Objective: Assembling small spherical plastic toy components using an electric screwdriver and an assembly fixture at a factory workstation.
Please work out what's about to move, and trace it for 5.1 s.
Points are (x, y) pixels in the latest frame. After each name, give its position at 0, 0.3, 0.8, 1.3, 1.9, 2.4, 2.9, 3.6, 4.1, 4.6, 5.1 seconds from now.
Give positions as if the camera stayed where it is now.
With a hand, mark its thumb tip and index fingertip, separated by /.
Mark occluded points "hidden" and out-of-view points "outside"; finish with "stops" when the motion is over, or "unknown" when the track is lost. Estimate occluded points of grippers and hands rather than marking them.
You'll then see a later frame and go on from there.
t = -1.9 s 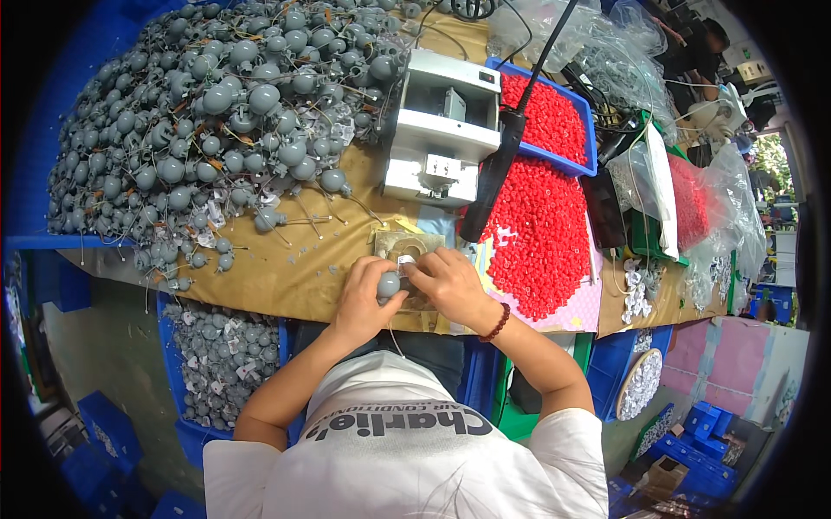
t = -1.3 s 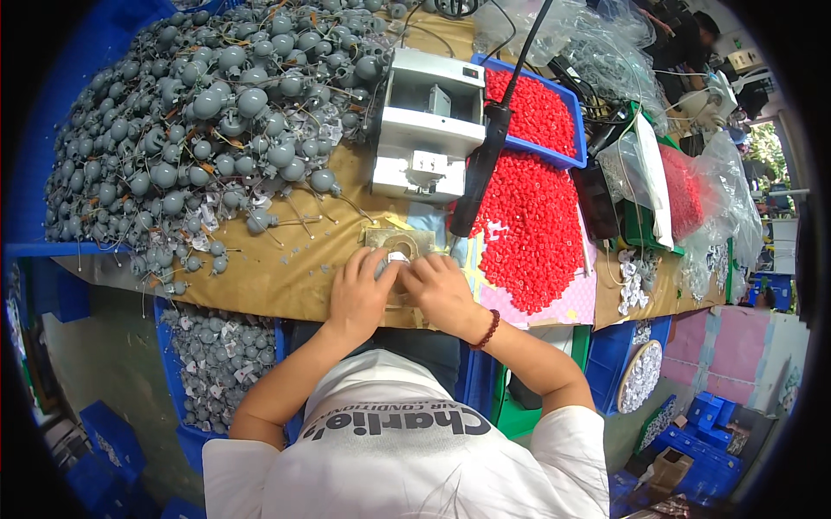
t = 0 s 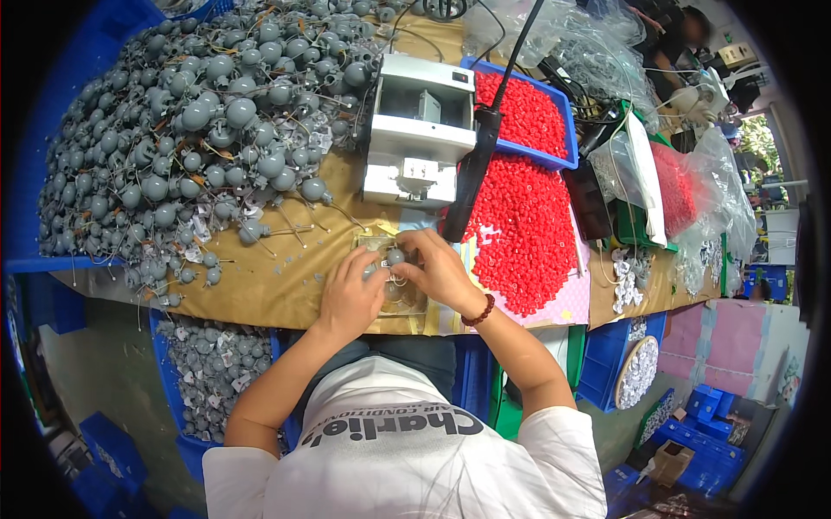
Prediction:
black electric screwdriver: (473, 174) (473, 174) (529, 181) (453, 113) (446, 222) (452, 260) (458, 270) (477, 188) (474, 177) stops
left hand: (377, 289)/(384, 269) (386, 280)/(388, 256) (385, 278)/(388, 258) (389, 278)/(390, 258) (388, 278)/(390, 257) (385, 279)/(389, 258) (384, 277)/(388, 256) (390, 284)/(388, 264) (388, 281)/(387, 261) (386, 280)/(381, 258) (213, 421)/(204, 426)
right hand: (395, 270)/(401, 243) (434, 222)/(454, 191) (470, 167)/(514, 137) (405, 126)/(429, 90) (399, 240)/(423, 191) (391, 273)/(401, 262) (399, 280)/(395, 268) (455, 226)/(478, 197) (398, 251)/(397, 248) (406, 228)/(401, 223) (483, 234)/(483, 223)

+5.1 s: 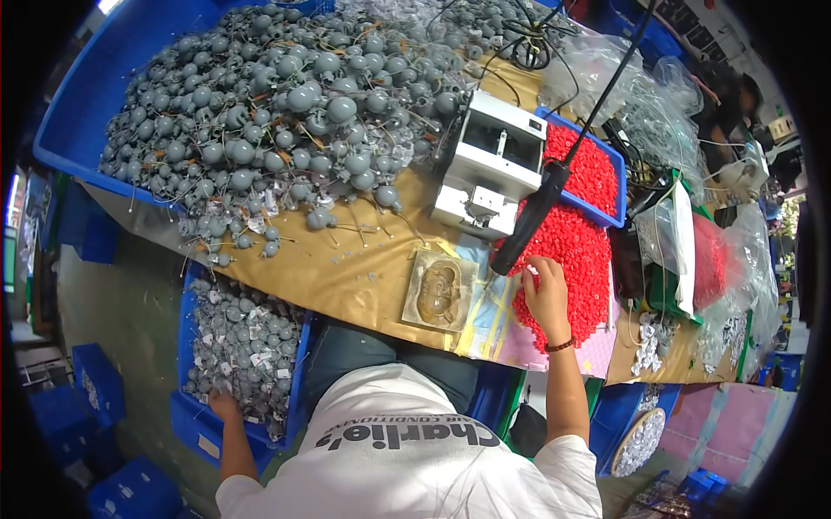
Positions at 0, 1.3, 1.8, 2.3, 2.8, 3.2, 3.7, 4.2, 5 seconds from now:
gray plastic ball with wire: hidden hidden hidden hidden (402, 0) (399, 167) (375, 250) (374, 318) (405, 325)
small white plastic plate: hidden (359, 272) (440, 282) stops
left hand: (219, 385)/(208, 387) (358, 286)/(360, 276) (431, 275)/(443, 260) (441, 108)/(449, 82) (417, 23)/outside (385, 196)/(418, 141) (380, 251)/(398, 243) (364, 326)/(394, 316) (410, 333)/(415, 326)
right hand: (529, 273)/(531, 262) (535, 280)/(531, 271) (441, 298)/(446, 293) (441, 299)/(442, 290) (441, 301)/(441, 291) (458, 284)/(467, 265) (435, 272)/(450, 241) (399, 284)/(396, 245) (450, 300)/(440, 286)

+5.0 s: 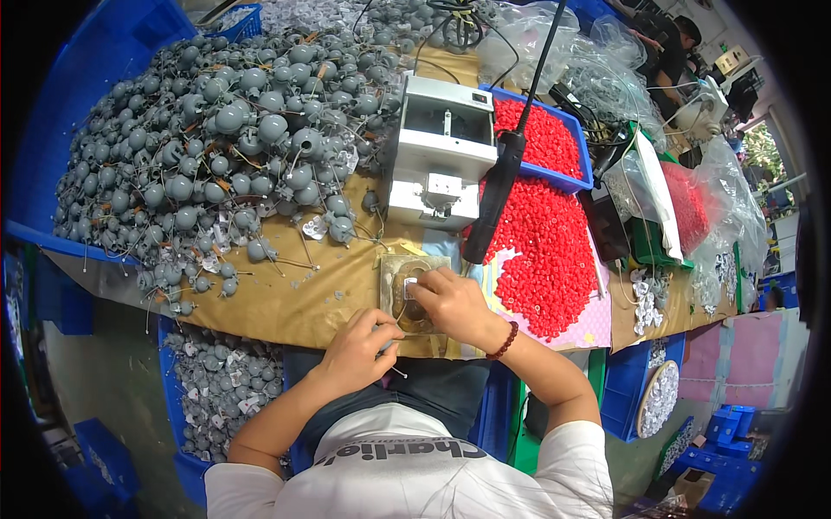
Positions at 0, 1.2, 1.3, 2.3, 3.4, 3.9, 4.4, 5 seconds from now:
black electric screwdriver: (495, 197) (495, 197) (495, 197) (495, 197) (474, 184) (480, 245) (472, 262) (494, 188)
gray plastic ball with wire: (384, 340) (460, 270) (454, 274) (419, 288) (420, 285) (415, 288) (411, 288) (418, 284)
left hand: (391, 347)/(396, 339) (403, 315)/(411, 291) (402, 315)/(411, 291) (413, 299)/(418, 273) (412, 298)/(413, 276) stops
right hand: (427, 303)/(412, 290) (451, 290)/(452, 266) (448, 291)/(447, 267) (483, 219)/(513, 191) (424, 216)/(446, 168) (415, 269)/(430, 262) (413, 278)/(423, 271) (432, 276)/(433, 257)

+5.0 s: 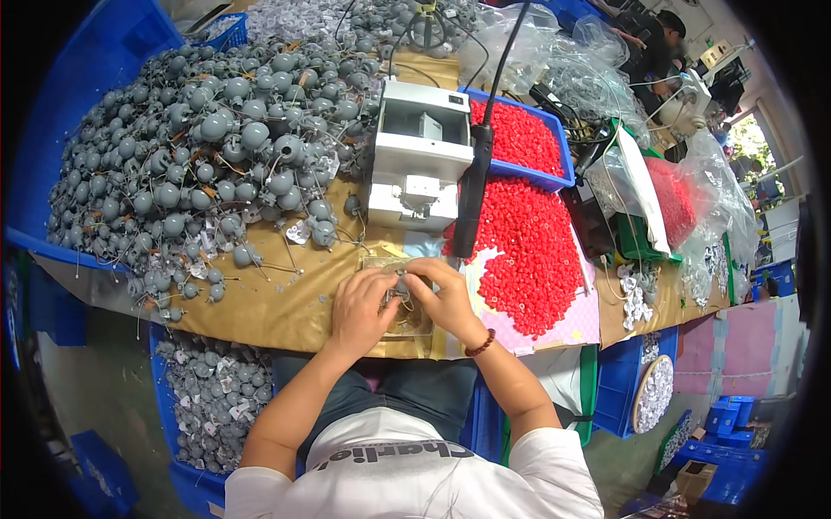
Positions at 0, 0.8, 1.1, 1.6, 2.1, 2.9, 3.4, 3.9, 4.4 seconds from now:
gray plastic ball with wire: (400, 284) (199, 355) hidden hidden hidden hidden hidden hidden hidden
gray plastic ball with wire: hidden hidden hidden hidden hidden hidden (340, 264) (374, 337) (374, 334)
small white plastic plate: (299, 232) (299, 232) (299, 232) (299, 232) (323, 311) (392, 285) stops
left hand: (395, 301)/(393, 280) (206, 370)/(193, 357) (198, 455)/(186, 453) (266, 291)/(269, 272) (316, 328)/(327, 309) (384, 287)/(387, 254) (359, 262)/(356, 252) (387, 329)/(392, 320) (386, 340)/(389, 322)
right hand: (414, 276)/(414, 257) (490, 239)/(482, 237) (496, 248)/(491, 244) (474, 269)/(476, 264) (477, 267)/(479, 262) (404, 300)/(403, 292) (406, 295)/(407, 272) (416, 312)/(406, 302) (412, 316)/(398, 298)

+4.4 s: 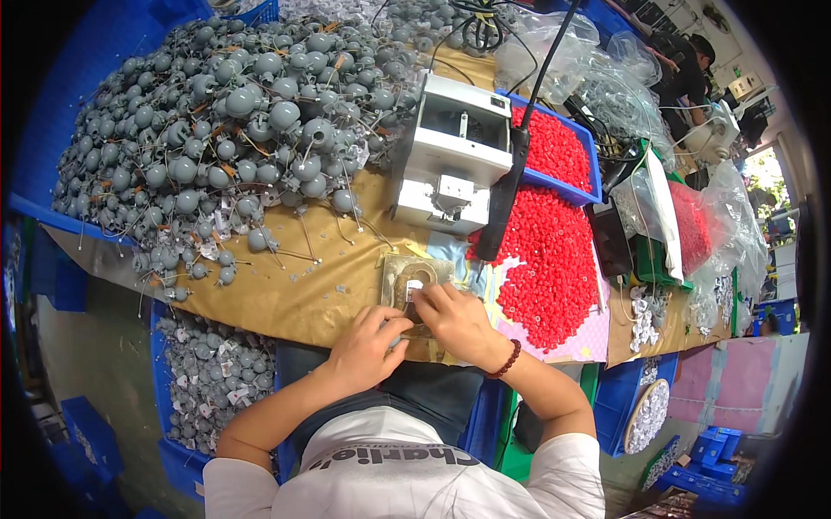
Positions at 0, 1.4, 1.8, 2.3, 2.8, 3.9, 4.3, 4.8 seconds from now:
black electric screwdriver: (504, 193) (504, 193) (504, 193) (504, 193) (504, 193) (580, 196) (489, 130) (493, 226)
gray plastic ball with wire: (390, 335) (421, 281) (416, 276) (423, 270) (424, 278) (421, 285) stops
left hand: (401, 342)/(406, 324) (398, 316)/(411, 299) (398, 316)/(412, 299) (400, 315)/(411, 299) (401, 313)/(408, 300) (414, 301)/(419, 278) stops
right hand: (429, 319)/(417, 299) (422, 294)/(423, 273) (419, 293)/(428, 285) (420, 288)/(422, 260) (420, 293)/(431, 271) (516, 181)/(572, 145) (446, 147)/(475, 110) (431, 248)/(452, 230)

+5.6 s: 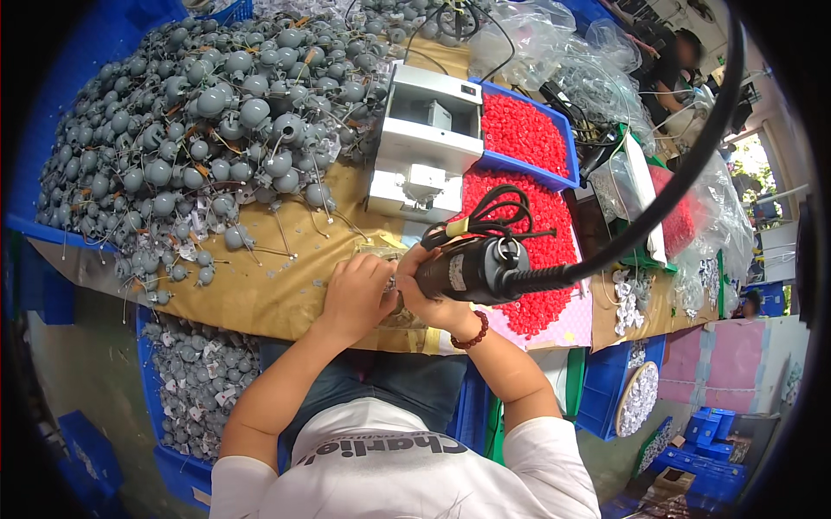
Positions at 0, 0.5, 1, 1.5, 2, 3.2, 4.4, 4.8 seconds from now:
black electric screwdriver: (465, 271) (495, 194) (475, 182) stops
gray plastic ball with wire: (392, 276) (397, 269) (399, 278) (234, 327) hidden hidden hidden hidden
gray plastic ball with wire: hidden hidden hidden hidden hidden hidden (273, 44) (287, 10)
small white plastic plate: hidden hidden hidden hidden hidden (315, 267) (387, 282) (394, 284)
left hand: (388, 294)/(392, 269) (391, 292)/(389, 268) (392, 296)/(390, 275) (238, 349)/(229, 331) (212, 452)/(202, 447) (318, 282)/(315, 271) (300, 63)/(287, 62) (305, 1)/(303, 16)
right hand: (392, 284)/(392, 273) (475, 206)/(496, 187) (402, 252)/(402, 249) (462, 264)/(464, 257) (450, 272)/(450, 269) (443, 281)/(444, 275) (392, 299)/(390, 288) (418, 280)/(419, 259)

